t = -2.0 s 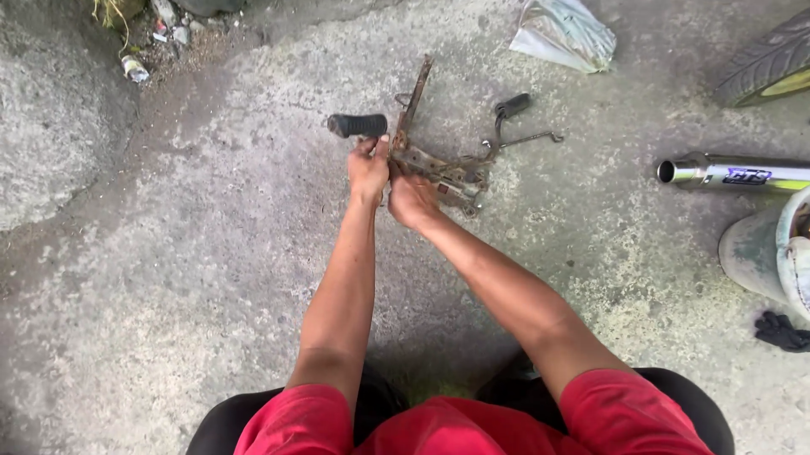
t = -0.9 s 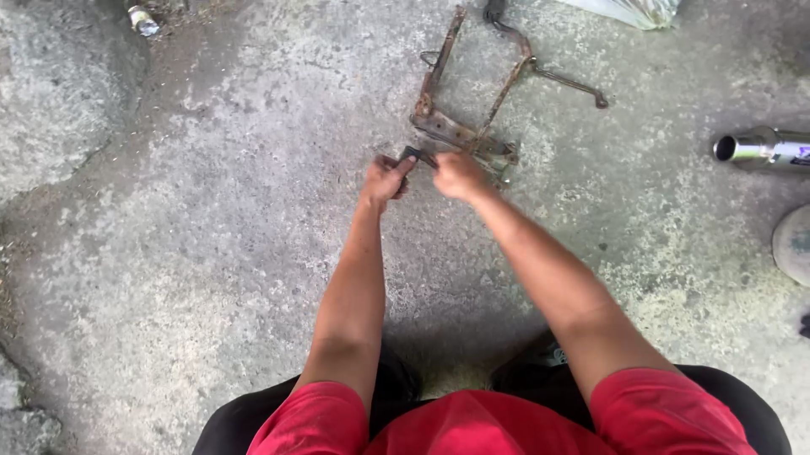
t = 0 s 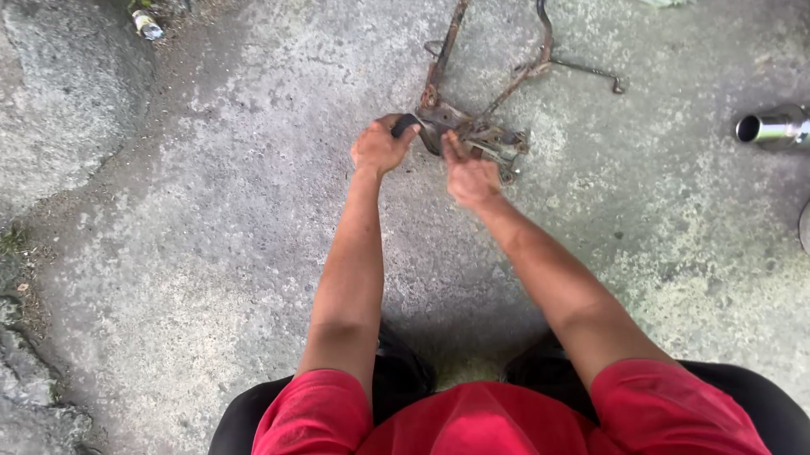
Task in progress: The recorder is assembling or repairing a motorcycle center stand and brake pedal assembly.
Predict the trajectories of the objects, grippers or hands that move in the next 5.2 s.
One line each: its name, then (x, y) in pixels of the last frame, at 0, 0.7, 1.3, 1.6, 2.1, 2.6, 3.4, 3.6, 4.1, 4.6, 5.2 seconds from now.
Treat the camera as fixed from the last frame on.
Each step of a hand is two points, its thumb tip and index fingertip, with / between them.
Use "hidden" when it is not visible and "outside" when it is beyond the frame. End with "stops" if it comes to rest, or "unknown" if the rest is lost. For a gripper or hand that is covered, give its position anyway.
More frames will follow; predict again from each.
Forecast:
rusty footrest bar with black rubber pegs: (489, 111) (488, 107) (483, 114) (481, 117) (485, 118) (483, 118) (489, 122) (484, 124) (484, 120) (481, 121) (471, 127)
small blue and brown sandpaper piece: hidden (449, 145) (437, 163) (460, 156) (472, 161) (462, 176) (461, 177) (459, 180) (462, 189) (479, 116) hidden
left hand: (420, 133)/(407, 125) (400, 158)/(392, 135) (437, 187)/(427, 158) (441, 176)/(431, 164) (450, 179)/(436, 166) (451, 179)/(438, 167) (448, 189)/(436, 175) (447, 188)/(434, 174) (446, 187)/(434, 174) (453, 179)/(424, 165) (460, 172)/(398, 160)
right hand: (457, 171)/(449, 136) (459, 175)/(447, 144) (457, 189)/(442, 163) (466, 170)/(463, 147) (477, 161)/(480, 152) (468, 159)/(477, 159) (465, 161)/(476, 162) (463, 162)/(473, 161) (466, 166)/(473, 163) (482, 122)/(482, 109) (479, 128)/(463, 125)

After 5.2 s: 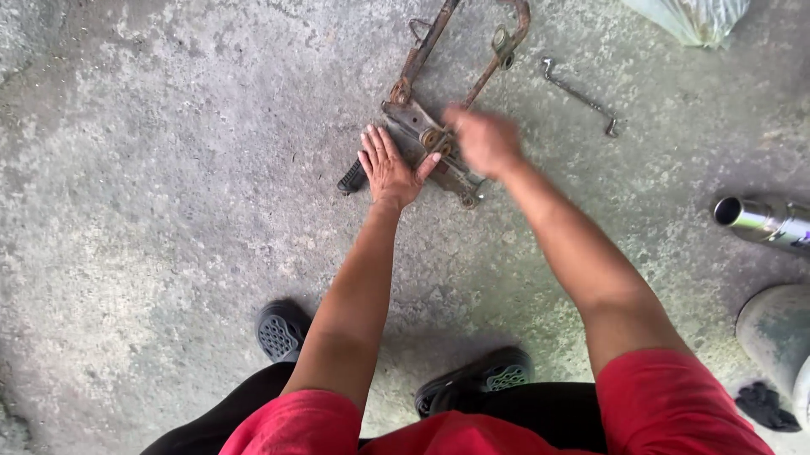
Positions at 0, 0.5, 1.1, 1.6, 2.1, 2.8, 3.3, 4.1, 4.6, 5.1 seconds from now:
rusty footrest bar with black rubber pegs: (463, 107) (463, 114) (455, 111) (456, 125) (461, 124) (461, 121) (464, 106) (476, 105) (462, 110) (475, 100)
left hand: (441, 158)/(376, 128) (445, 160)/(383, 129) (441, 162)/(377, 131) (440, 163)/(377, 133) (439, 172)/(378, 138) (440, 165)/(378, 130) (427, 148)/(375, 122) (390, 157)/(362, 128) (385, 131)/(374, 123) (398, 164)/(396, 166)
right hand: (470, 114)/(454, 106) (479, 117)/(459, 110) (465, 128)/(446, 104) (483, 109)/(465, 90) (456, 148)/(438, 128) (491, 125)/(468, 97) (488, 108)/(474, 81) (498, 138)/(485, 103) (483, 122)/(487, 92) (467, 130)/(453, 96)

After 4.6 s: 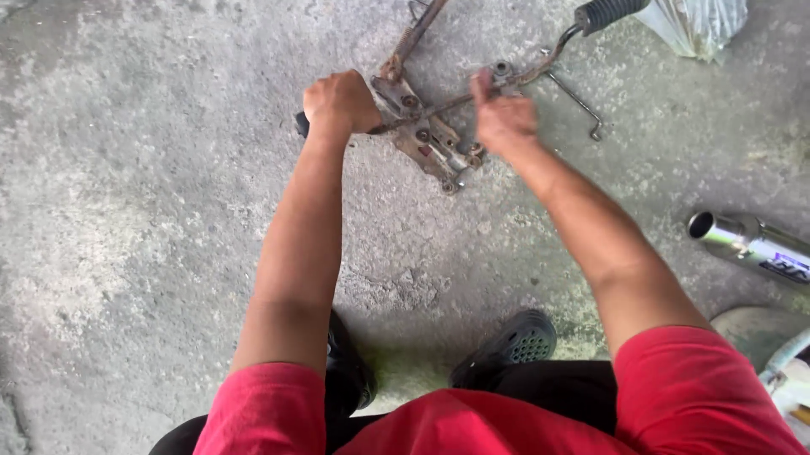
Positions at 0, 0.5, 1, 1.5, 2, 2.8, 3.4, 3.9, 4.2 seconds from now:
rusty footrest bar with black rubber pegs: (443, 107) (457, 99) (453, 114) (453, 103) (453, 110) (458, 110) (454, 103) (453, 119) (451, 112)
left hand: (364, 119)/(355, 109) (374, 154)/(374, 155) (369, 148)/(364, 146) (378, 164)/(373, 162) (385, 166)/(379, 165) (385, 165)/(375, 162) (377, 165)/(371, 168) (386, 160)/(375, 154) (387, 159)/(377, 155)
right hand: (467, 120)/(474, 90) (449, 127)/(439, 91) (481, 122)/(479, 86) (510, 116)/(531, 71) (488, 121)/(511, 75) (502, 132)/(516, 82) (496, 125)/(513, 82) (479, 117)/(495, 89) (483, 104)/(507, 65)

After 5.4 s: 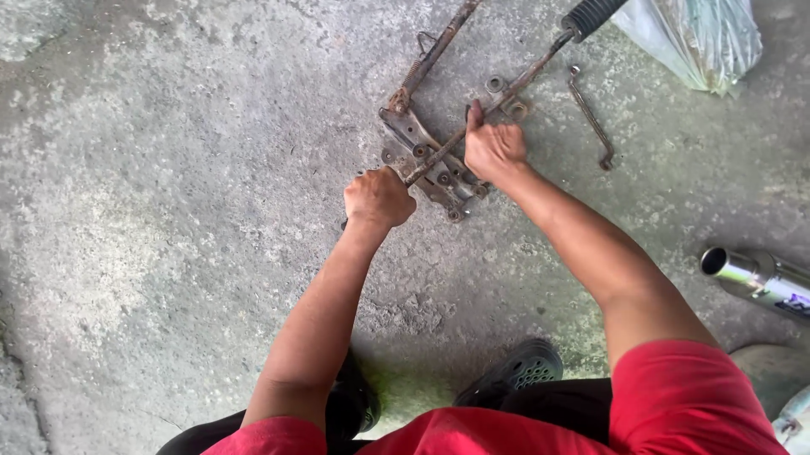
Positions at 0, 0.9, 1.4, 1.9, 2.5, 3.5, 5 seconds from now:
rusty footrest bar with black rubber pegs: (456, 138) (465, 145) (470, 141) (463, 145) (466, 148) (478, 120) (462, 136)
small blue and brown sandpaper piece: (471, 114) hidden hidden hidden hidden (478, 122) (487, 125)
left hand: (394, 199)/(388, 200) (398, 197)/(388, 192) (394, 193)/(381, 189) (387, 190)/(382, 189) (389, 192)/(384, 197) (397, 163)/(370, 148) (388, 165)/(366, 138)
right hand: (490, 126)/(497, 96) (472, 157)/(484, 111) (501, 136)/(520, 95) (479, 150)/(483, 106) (471, 168)/(442, 137) (494, 136)/(469, 117) (509, 147)/(483, 109)

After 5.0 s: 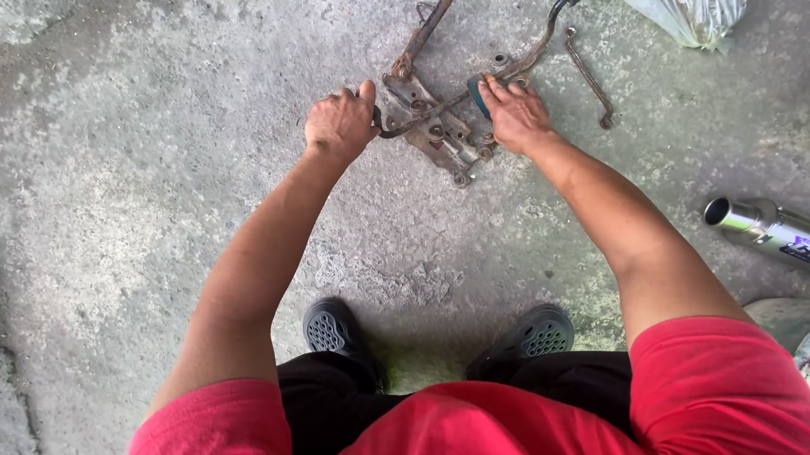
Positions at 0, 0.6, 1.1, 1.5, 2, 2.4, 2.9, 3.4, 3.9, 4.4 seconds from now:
rusty footrest bar with black rubber pegs: (453, 101) (470, 98) (476, 105) (479, 107) (472, 105) (479, 111) (483, 108) (475, 108) (441, 91) (360, 80)
rusty mounting bracket with kickstand: (415, 100) (415, 100) (415, 100) (415, 100) (415, 100) (415, 100) (415, 100) (423, 110) (387, 112) (313, 124)
left hand: (380, 131)/(358, 103) (377, 126)/(368, 112) (368, 136)/(372, 137) (373, 133)/(375, 131) (373, 132)/(372, 133) (372, 136)/(376, 132) (369, 136)/(369, 133) (378, 138)/(375, 127) (343, 138)/(334, 132) (290, 157)/(280, 153)
right hand: (500, 118)/(475, 80) (431, 124)/(428, 113) (442, 129)/(430, 124) (437, 131)/(428, 127) (442, 137)/(434, 136) (440, 135)/(429, 130) (459, 135)/(445, 123) (440, 176)/(455, 113) (430, 161)/(417, 117) (383, 152)/(353, 113)

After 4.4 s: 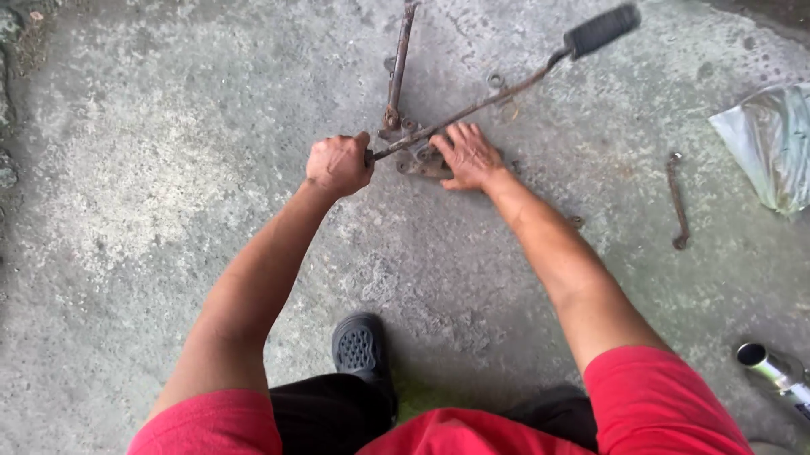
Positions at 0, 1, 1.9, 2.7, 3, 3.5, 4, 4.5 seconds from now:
rusty footrest bar with black rubber pegs: (461, 115) (426, 113) (434, 112) (453, 120) (453, 106) (450, 122) (455, 121) (456, 118)
left hand: (367, 157)/(357, 149) (356, 132)/(359, 128) (355, 148)/(359, 143) (373, 150)/(367, 143) stops
right hand: (444, 180)/(433, 137) (422, 183)/(432, 140) (445, 158)/(442, 149) (466, 162)/(460, 146) (445, 134)/(438, 114) (435, 136)/(429, 142) (463, 119)/(452, 125) (445, 134)/(435, 130)

